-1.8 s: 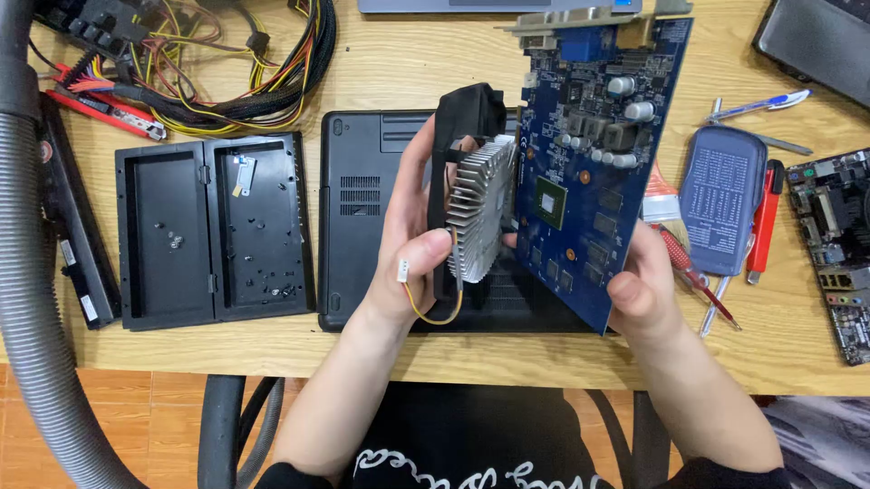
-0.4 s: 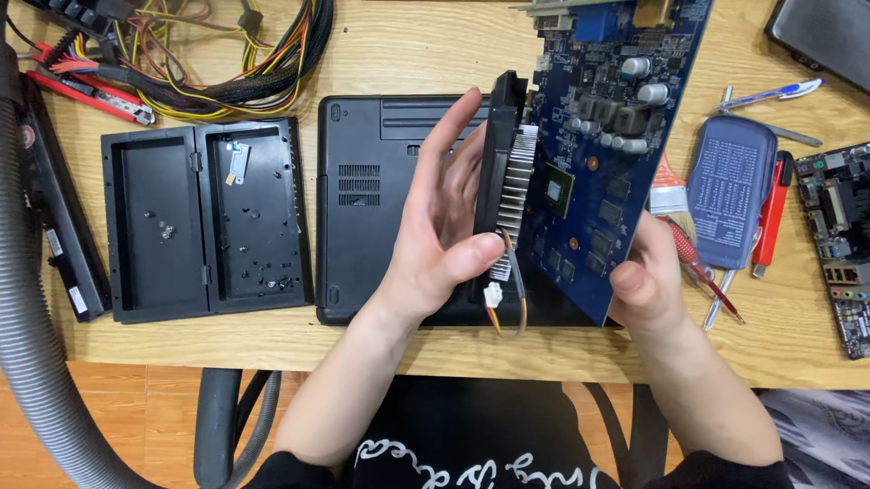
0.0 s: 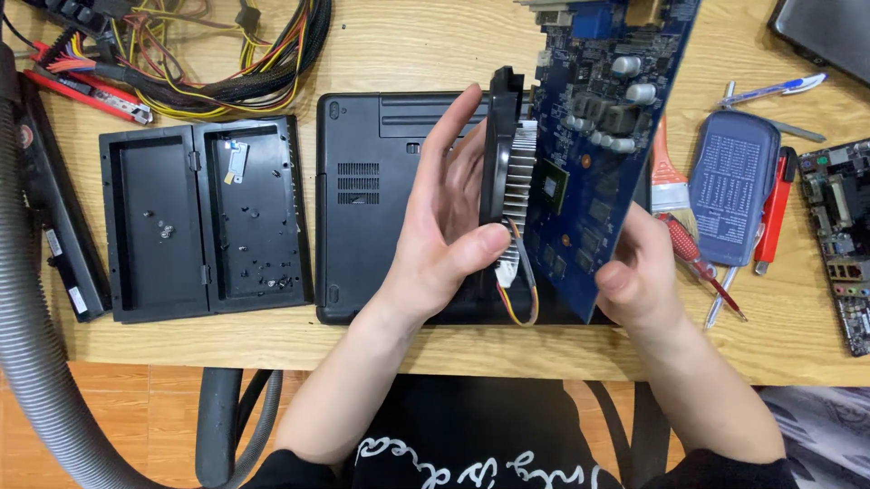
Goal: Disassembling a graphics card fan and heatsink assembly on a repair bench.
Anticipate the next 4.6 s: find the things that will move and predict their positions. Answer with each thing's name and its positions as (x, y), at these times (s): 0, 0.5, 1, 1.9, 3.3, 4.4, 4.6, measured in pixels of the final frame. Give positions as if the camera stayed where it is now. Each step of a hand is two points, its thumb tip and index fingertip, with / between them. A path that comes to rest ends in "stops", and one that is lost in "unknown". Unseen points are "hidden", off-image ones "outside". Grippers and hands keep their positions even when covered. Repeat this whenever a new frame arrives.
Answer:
blue graphics card circuit board: (601, 147) (586, 146) (538, 152) (680, 87) (732, 41) (570, 110) (540, 92)
black fan and aluminium heatsink assembly: (508, 179) (537, 186) (494, 194) (633, 199) (675, 168) (549, 151) (540, 149)
left hand: (505, 237)/(468, 102) (547, 269)/(484, 113) (489, 261)/(497, 161) (629, 248)/(593, 154) (702, 273)/(662, 147) (535, 201)/(499, 139) (549, 189)/(458, 124)
right hand: (615, 274)/(565, 186) (557, 295)/(548, 172) (504, 297)/(560, 166) (676, 257)/(635, 159) (708, 217)/(651, 145) (647, 202)/(598, 96) (620, 156)/(582, 92)

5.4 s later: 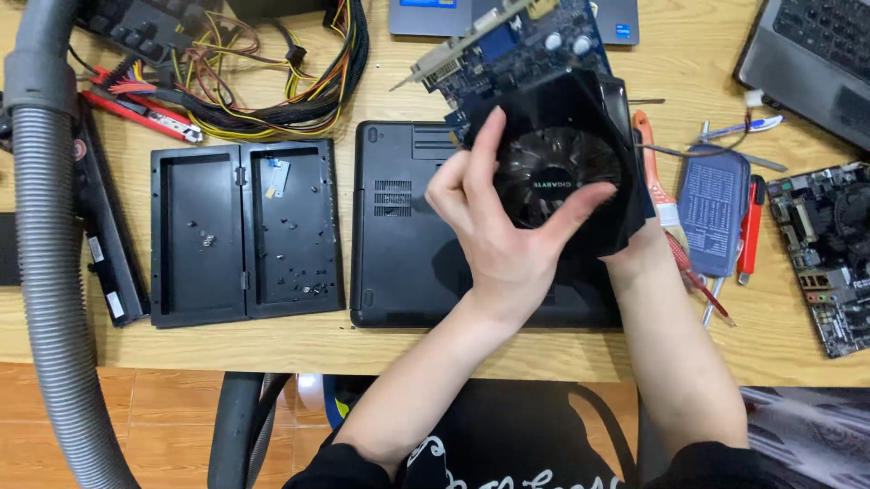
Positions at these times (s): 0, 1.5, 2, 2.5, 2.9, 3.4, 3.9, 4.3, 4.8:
blue graphics card circuit board: (530, 84) (585, 141) (662, 135) (674, 131) (677, 128) (662, 140) (604, 150) (590, 154) (567, 165)
black fan and aluminium heatsink assembly: (560, 170) (546, 200) (462, 174) (482, 179) (499, 190) (496, 192) (501, 187) (500, 188) (513, 193)
left hand: (610, 192)/(493, 131) (566, 271)/(499, 164) (397, 199)/(447, 134) (413, 205)/(479, 159) (436, 219)/(485, 150) (443, 217)/(484, 144) (460, 227)/(484, 144) (471, 230)/(483, 152) (494, 244)/(486, 154)
right hand: (635, 125)/(569, 101) (597, 285)/(566, 165) (694, 250)/(644, 149) (743, 225)/(657, 127) (770, 200)/(668, 126) (746, 215)/(654, 131) (663, 238)/(590, 166) (636, 250)/(583, 167) (580, 265)/(567, 182)

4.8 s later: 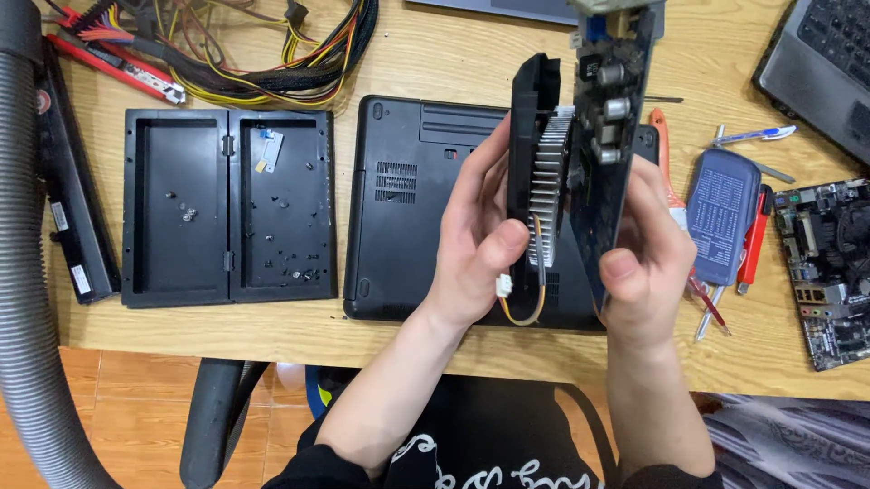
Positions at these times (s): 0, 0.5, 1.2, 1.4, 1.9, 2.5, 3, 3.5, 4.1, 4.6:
blue graphics card circuit board: (605, 149) (610, 139) (586, 143) (594, 132) (673, 101) (672, 123) (726, 130) (703, 134) (696, 138) (564, 193)
black fan and aluminium heatsink assembly: (541, 177) (558, 181) (552, 178) (558, 175) (590, 182) (585, 193) (556, 187) (571, 187) (571, 202) (476, 205)
left hand: (520, 232)/(510, 130) (553, 258)/(517, 142) (557, 256)/(511, 134) (574, 252)/(515, 139) (647, 281)/(548, 139) (615, 263)/(525, 139) (565, 269)/(509, 139) (592, 263)/(527, 141) (599, 268)/(533, 152) (472, 247)/(447, 150)
right hand: (616, 263)/(595, 168) (605, 269)/(588, 173) (589, 265)/(589, 157) (599, 253)/(584, 158) (673, 245)/(617, 155) (671, 259)/(630, 153) (758, 242)/(703, 134) (719, 253)/(684, 164) (725, 238)/(664, 168) (612, 232)/(573, 204)

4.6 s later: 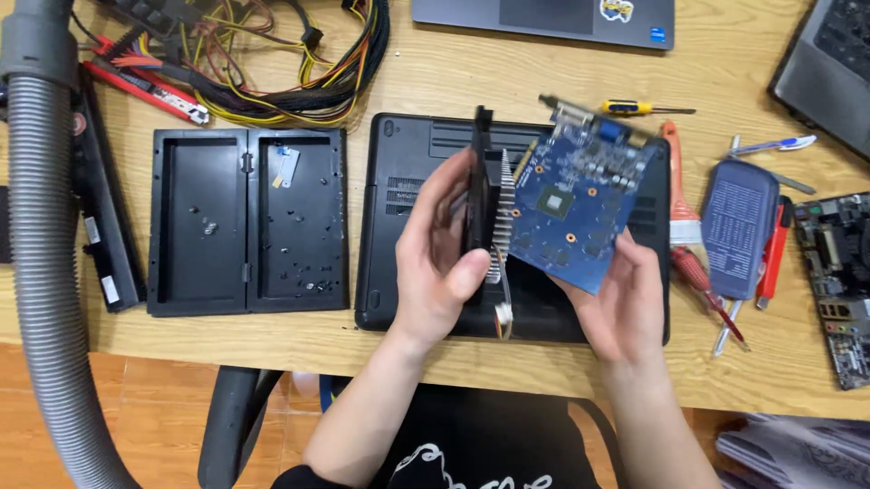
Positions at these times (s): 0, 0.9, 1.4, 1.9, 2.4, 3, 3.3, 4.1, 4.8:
blue graphics card circuit board: (578, 197) (530, 206) stops
black fan and aluminium heatsink assembly: (489, 211) (524, 264) (547, 275) (551, 278) (521, 259) (529, 272) (534, 272) (544, 287) (541, 287)
left hand: (484, 253)/(461, 155) (492, 340)/(509, 245) (518, 320)/(538, 233) (520, 307)/(548, 232) (476, 272)/(516, 204) (488, 274)/(536, 224) (503, 285)/(540, 223) (528, 283)/(559, 241) (526, 287)/(553, 240)
right hand: (627, 235)/(588, 205) (524, 424)/(533, 408) (611, 338)/(621, 318) (595, 278)/(638, 262) (597, 292)/(614, 285) (577, 286)/(604, 263) (548, 311)/(551, 281) (562, 296)/(568, 270) (573, 313)/(563, 283)

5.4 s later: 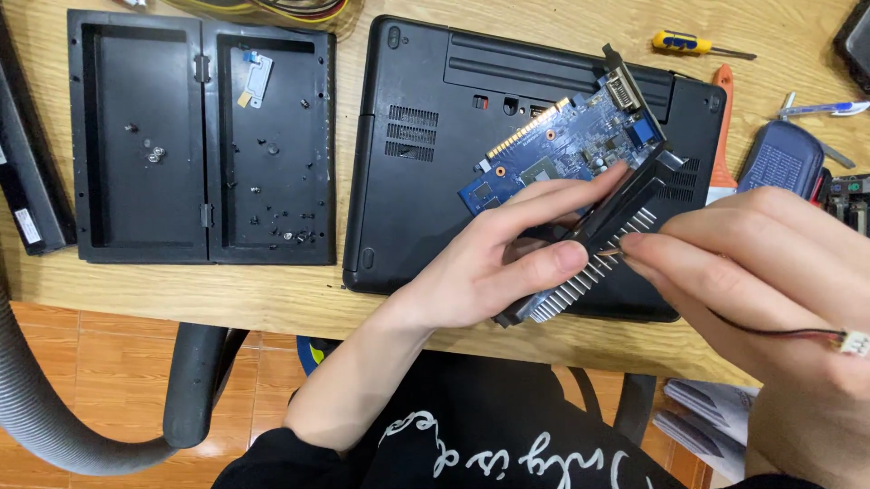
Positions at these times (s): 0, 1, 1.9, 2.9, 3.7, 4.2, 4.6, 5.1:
black fan and aluminium heatsink assembly: (591, 244) (591, 219) (552, 210) (547, 157) (670, 224) (705, 266) (715, 259) (674, 277)
left hand: (580, 259)/(606, 187) (571, 252)/(553, 142) (522, 225)/(539, 152) (620, 204)/(475, 25) (568, 272)/(588, 245) (605, 341)/(633, 318) (606, 363)/(614, 309) (610, 349)/(689, 195)
right hand: (635, 265)/(641, 234) (566, 301)/(667, 145) (536, 302)/(638, 132) (497, 319)/(589, 224) (706, 279)/(739, 152) (822, 312)/(787, 158) (851, 299)/(778, 148) (721, 323)/(720, 177)

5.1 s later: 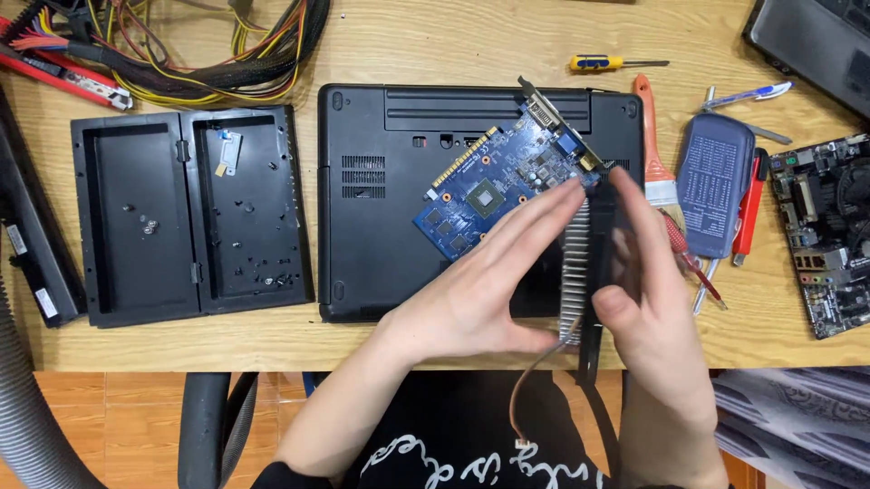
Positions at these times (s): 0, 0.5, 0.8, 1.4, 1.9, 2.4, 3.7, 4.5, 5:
black fan and aluminium heatsink assembly: (587, 269) (555, 270) (542, 288) (526, 309) (548, 261) (621, 244) (491, 188) (498, 191) (685, 76)
left hand: (557, 346)/(574, 195) (532, 359)/(525, 192) (478, 375)/(510, 184) (445, 296)/(505, 192) (541, 356)/(515, 186) (568, 344)/(514, 182) (463, 142)/(473, 117) (395, 131)/(450, 141) (504, 297)/(431, 190)
right hand: (609, 300)/(622, 176) (618, 306)/(619, 216) (623, 299)/(630, 239) (604, 322)/(622, 249) (616, 360)/(630, 200) (757, 281)/(663, 202) (613, 235)/(650, 164) (558, 252)/(496, 109) (760, 153)/(617, 60)

